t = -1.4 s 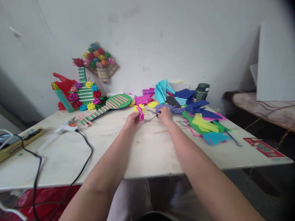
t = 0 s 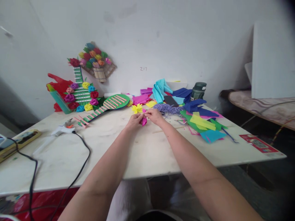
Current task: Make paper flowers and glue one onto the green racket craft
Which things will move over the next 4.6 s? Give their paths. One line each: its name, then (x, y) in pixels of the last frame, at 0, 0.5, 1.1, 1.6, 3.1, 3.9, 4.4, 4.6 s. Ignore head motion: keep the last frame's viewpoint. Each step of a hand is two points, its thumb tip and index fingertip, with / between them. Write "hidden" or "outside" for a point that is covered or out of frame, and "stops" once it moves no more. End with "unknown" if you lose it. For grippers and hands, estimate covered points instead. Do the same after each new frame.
magenta paper flower: (144, 118) (138, 116) (144, 117) (145, 119) (144, 119) (145, 119) (143, 117) (143, 117)
left hand: (145, 114)/(145, 118) (142, 114)/(137, 113) (144, 117)/(142, 115) (147, 119)/(142, 116) (146, 119)/(148, 117) (148, 120)/(147, 122) (145, 119)/(144, 116) (145, 118)/(140, 110)
right hand: (145, 114)/(143, 115) (170, 105)/(168, 103) (146, 111)/(142, 113) (144, 115)/(144, 114) (144, 115)/(147, 115) (146, 118)/(145, 117) stops

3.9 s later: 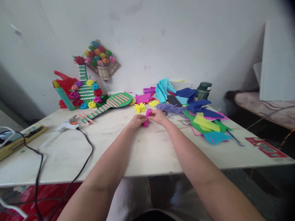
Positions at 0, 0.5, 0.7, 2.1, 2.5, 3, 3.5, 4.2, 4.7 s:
magenta paper flower: (147, 118) (146, 116) (145, 116) (142, 115) (143, 115) (143, 115) (144, 115) (145, 116) (146, 117)
left hand: (151, 119)/(150, 122) (148, 118)/(147, 115) (148, 117)/(143, 109) (143, 114)/(144, 113) (140, 115)/(144, 114) (141, 116)/(145, 115) (142, 115)/(146, 115) (145, 118)/(146, 116) (147, 119)/(148, 116)

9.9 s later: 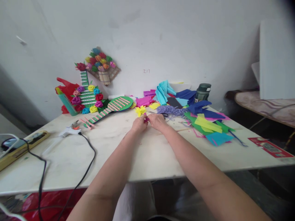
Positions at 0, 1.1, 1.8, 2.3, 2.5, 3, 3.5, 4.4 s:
magenta paper flower: (147, 120) (146, 121) (145, 122) (146, 124) (144, 127) (145, 125) (144, 126) (145, 123)
left hand: (146, 122)/(147, 118) (145, 121)/(146, 120) (145, 124)/(146, 123) (145, 126)/(147, 125) (146, 126)/(147, 125) (149, 125)/(148, 124) (150, 123)/(148, 125) (151, 120)/(149, 123)
right hand: (149, 119)/(148, 119) (148, 120)/(147, 119) (147, 121)/(147, 121) (146, 122)/(146, 122) (146, 122)/(146, 122) (146, 121)/(151, 125) (146, 120)/(150, 122) (149, 116)/(150, 120)

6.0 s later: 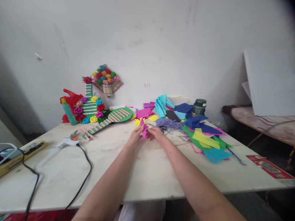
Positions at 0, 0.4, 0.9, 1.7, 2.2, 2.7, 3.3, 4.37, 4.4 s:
left hand: (145, 126)/(147, 125) (146, 128)/(148, 126) (144, 127)/(145, 126) (140, 127)/(139, 130) (142, 128)/(141, 129) (143, 129)/(143, 130) (143, 130)/(142, 130) (146, 129)/(145, 127) (146, 129)/(145, 127)

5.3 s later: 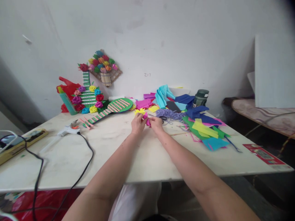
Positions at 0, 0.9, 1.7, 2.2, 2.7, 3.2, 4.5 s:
left hand: (148, 118)/(146, 120) (143, 118)/(143, 117) (146, 120)/(145, 118) (143, 115)/(140, 112) (150, 124)/(149, 118) (146, 120)/(146, 120) (146, 123)/(146, 123)
right hand: (147, 119)/(146, 120) (151, 115)/(150, 116) (148, 120)/(146, 119) (152, 118)/(152, 119) (152, 118)/(152, 120) (149, 119)/(149, 119) (149, 121)/(147, 121)

